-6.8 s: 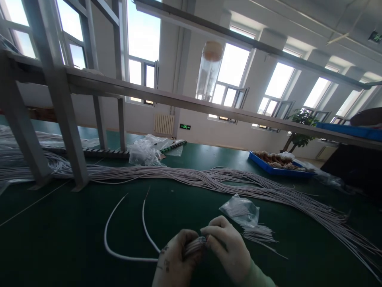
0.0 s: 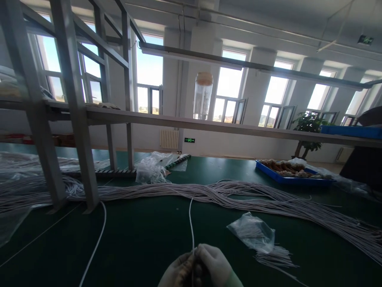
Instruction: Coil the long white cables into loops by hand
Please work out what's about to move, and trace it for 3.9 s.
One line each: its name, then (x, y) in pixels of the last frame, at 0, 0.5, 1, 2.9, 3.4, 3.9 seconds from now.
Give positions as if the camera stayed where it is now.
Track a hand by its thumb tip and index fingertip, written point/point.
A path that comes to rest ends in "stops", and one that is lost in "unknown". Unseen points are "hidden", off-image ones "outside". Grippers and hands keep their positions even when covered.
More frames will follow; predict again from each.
white cable (second coil): (193, 254) (197, 259) (179, 269) (180, 272) (165, 254) (184, 272)
right hand: (192, 246)/(190, 260) (191, 258)/(192, 267) (193, 280)/outside (189, 244)/(193, 247) (180, 271)/(180, 285) (192, 269)/(201, 266)

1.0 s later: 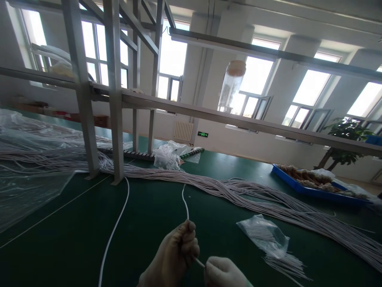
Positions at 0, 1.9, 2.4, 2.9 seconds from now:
white cable (second coil): (192, 249) (193, 251) (180, 233) (198, 252)
left hand: (187, 221)/(194, 229) (196, 250)/(196, 246) (177, 220)/(184, 217) (197, 244)/(198, 257)
right hand: (205, 262)/(209, 277) (202, 230)/(205, 234) (193, 251)/(191, 262) (204, 252)/(212, 251)

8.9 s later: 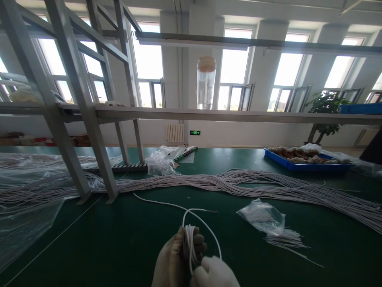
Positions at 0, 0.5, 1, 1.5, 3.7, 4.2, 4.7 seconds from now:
white cable (second coil): (190, 246) (204, 263) (186, 252) (201, 263) (201, 253) stops
right hand: (184, 276)/(189, 286) (203, 231)/(204, 235) (210, 266)/(210, 268) (210, 245)/(203, 232) (205, 252)/(200, 249) (207, 247)/(202, 245) (205, 247)/(203, 248)

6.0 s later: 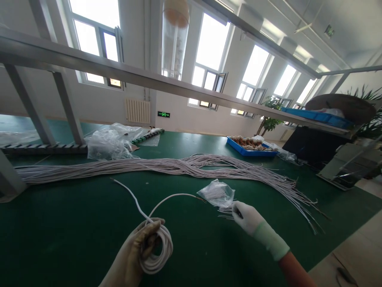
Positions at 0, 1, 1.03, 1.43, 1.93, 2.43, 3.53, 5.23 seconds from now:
white cable (second coil): (156, 248) (161, 257) (161, 258) (163, 253) (165, 253) hidden (161, 254) hidden
white twist tie: (232, 210) (163, 252) (162, 253) (157, 255) (162, 242) (167, 229) (172, 229) (169, 242)
left hand: (155, 230)/(159, 222) (160, 232)/(171, 229) (161, 234)/(171, 228) (158, 226)/(165, 223) (167, 239)/(168, 223) unknown
right hand: (235, 216)/(231, 216) (178, 241)/(169, 241) (177, 243)/(168, 240) (160, 256)/(168, 221) (172, 234)/(166, 219) (170, 227)/(167, 223) (173, 217)/(169, 221) (173, 245)/(175, 245)

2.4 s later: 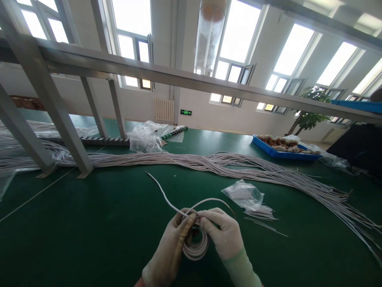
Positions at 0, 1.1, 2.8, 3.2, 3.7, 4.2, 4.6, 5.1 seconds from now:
white cable (second coil): hidden (195, 241) hidden (191, 249) (193, 253) (195, 258) (198, 236) (194, 246)
white twist tie: (198, 220) (202, 220) (202, 232) (202, 231) (204, 236) (206, 243) (207, 231) (204, 227)
right hand: (201, 219)/(197, 214) (203, 209)/(199, 212) (207, 236)/(208, 236) (202, 229)/(207, 231) (208, 237)/(206, 241) (212, 242)/(212, 250) (205, 228)/(210, 236) (211, 227)/(207, 228)

